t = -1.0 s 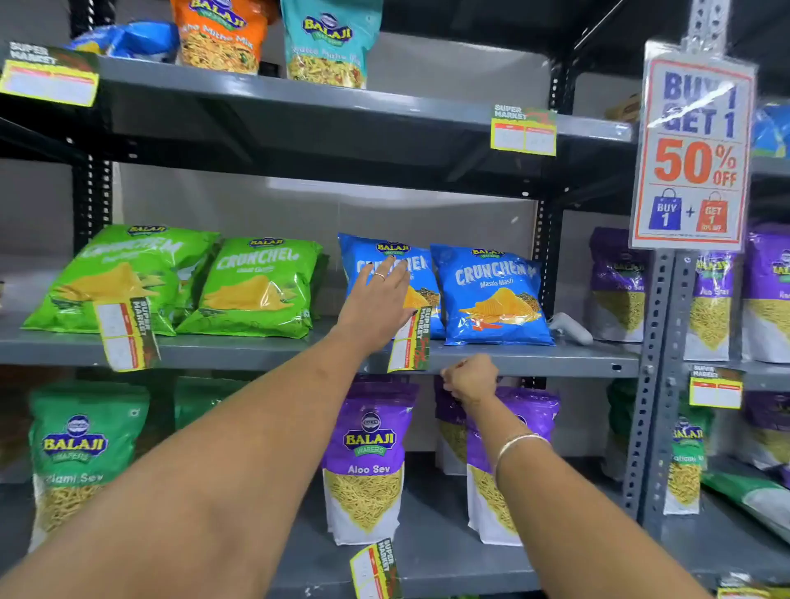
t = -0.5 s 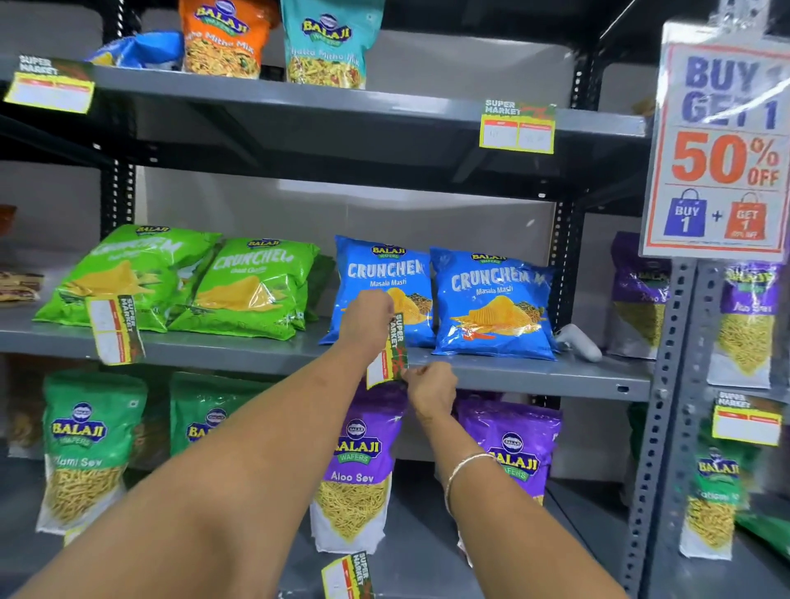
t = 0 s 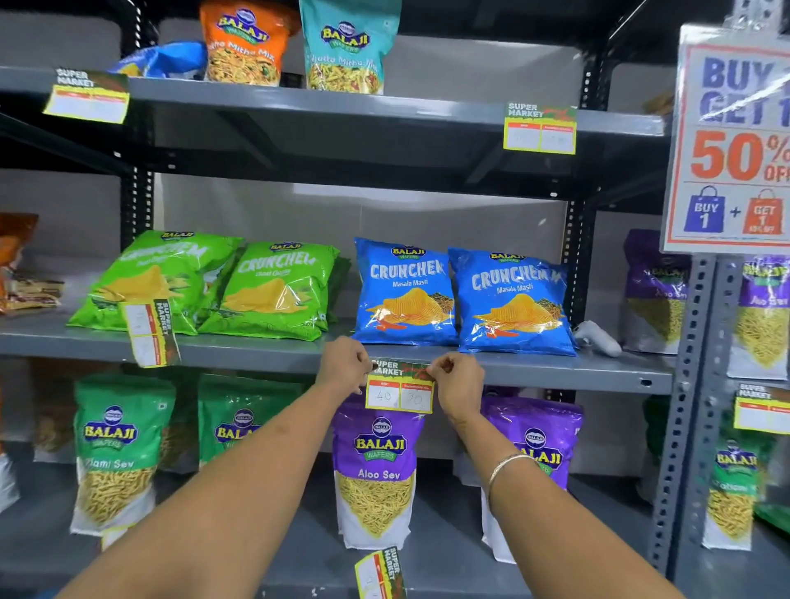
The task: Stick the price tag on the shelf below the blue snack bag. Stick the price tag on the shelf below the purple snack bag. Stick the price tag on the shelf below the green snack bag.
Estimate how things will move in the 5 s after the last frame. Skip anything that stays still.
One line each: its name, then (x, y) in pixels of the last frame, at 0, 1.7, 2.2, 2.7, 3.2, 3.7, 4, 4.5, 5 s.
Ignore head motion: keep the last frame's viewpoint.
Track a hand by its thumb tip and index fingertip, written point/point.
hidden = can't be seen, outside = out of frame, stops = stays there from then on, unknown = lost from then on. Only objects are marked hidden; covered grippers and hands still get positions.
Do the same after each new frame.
yellow supermarket price tag: (380, 576) (380, 576) (381, 579) outside outside stops
yellow supermarket price tag: (115, 536) (115, 536) (115, 536) (115, 536) (115, 536) (115, 536) (115, 536) (115, 536) (122, 560)
left hand: (358, 366)/(363, 375) (359, 375)/(346, 404) (382, 539)/(389, 529) (333, 587)/(331, 592) (345, 590)/(337, 598) (351, 587)/(339, 584) (346, 598)/(332, 587) (141, 561)/(149, 541) (119, 532)/(136, 529)
right hand: (434, 369)/(431, 374) (447, 386)/(459, 402) outside outside (412, 589)/outside (402, 592)/(422, 584) (397, 595)/(419, 583) outside (146, 596)/outside

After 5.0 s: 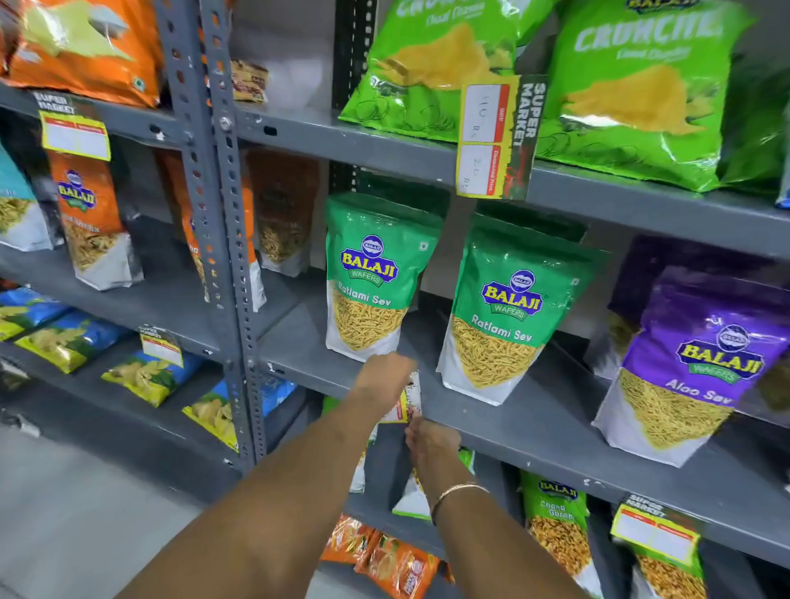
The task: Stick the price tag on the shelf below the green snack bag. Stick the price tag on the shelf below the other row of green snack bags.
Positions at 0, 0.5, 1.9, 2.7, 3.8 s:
yellow supermarket price tag: (402, 399) (381, 425) (387, 425) stops
yellow supermarket price tag: (499, 138) (499, 138) (499, 138) (484, 156) (470, 199)
left hand: (390, 370)/(398, 368) (353, 407)/(343, 420) (373, 272)/(353, 271) (467, 101)/(449, 122) (435, 160)/(425, 186)
right hand: (410, 427)/(399, 427) (419, 419)/(410, 424) (446, 300)/(442, 310) (512, 174)/(518, 193) (523, 160)/(546, 148)

